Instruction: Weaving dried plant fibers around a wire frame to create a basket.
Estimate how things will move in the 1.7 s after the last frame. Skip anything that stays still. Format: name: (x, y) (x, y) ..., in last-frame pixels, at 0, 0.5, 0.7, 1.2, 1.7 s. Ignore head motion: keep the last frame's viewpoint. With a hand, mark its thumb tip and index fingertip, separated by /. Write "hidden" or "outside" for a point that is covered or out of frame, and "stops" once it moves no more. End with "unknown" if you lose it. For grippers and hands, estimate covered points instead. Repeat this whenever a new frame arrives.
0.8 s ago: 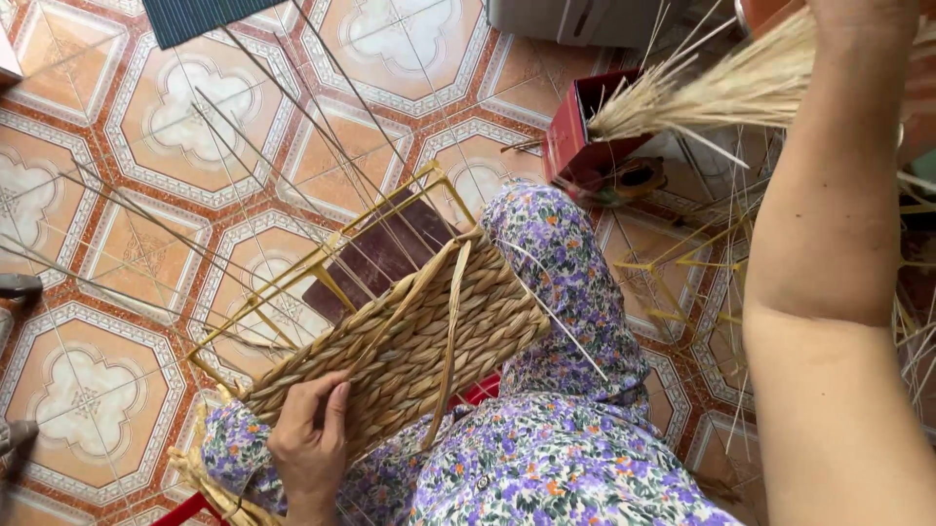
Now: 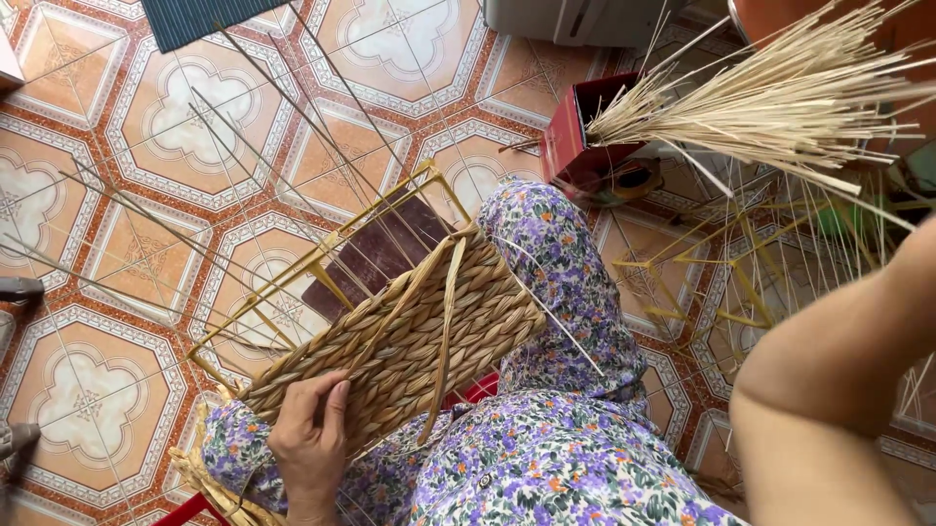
bundle of pale dried fibers: (746, 99) (748, 92) (735, 57) (734, 62) (729, 106)
left hand: (342, 381)/(338, 373) (338, 385)/(333, 377) (339, 385)/(336, 376) (340, 384)/(337, 374) (308, 388)/(301, 378)
right hand: (646, 230)/(633, 238) (657, 115)/(713, 93) (707, 51)/(711, 55) (738, 42)/(752, 26) (646, 196)/(645, 185)

